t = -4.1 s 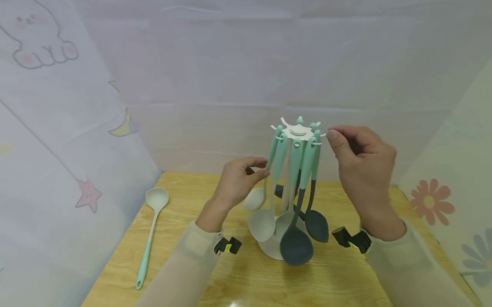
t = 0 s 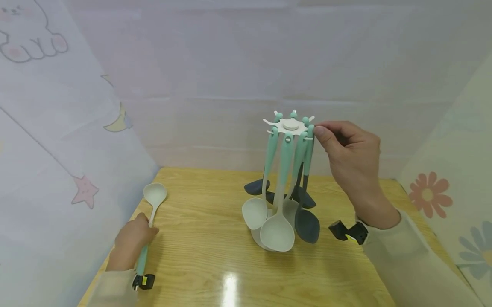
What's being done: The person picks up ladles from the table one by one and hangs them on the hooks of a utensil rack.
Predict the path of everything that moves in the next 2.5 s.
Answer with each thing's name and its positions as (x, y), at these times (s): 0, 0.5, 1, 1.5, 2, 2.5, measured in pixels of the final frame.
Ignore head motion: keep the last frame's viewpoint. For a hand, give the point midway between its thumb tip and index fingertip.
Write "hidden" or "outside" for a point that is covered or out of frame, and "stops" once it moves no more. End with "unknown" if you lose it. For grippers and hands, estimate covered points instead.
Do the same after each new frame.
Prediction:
white ladle with mint handle: hidden (149, 229) (160, 223) (171, 215) (185, 208) (203, 186)

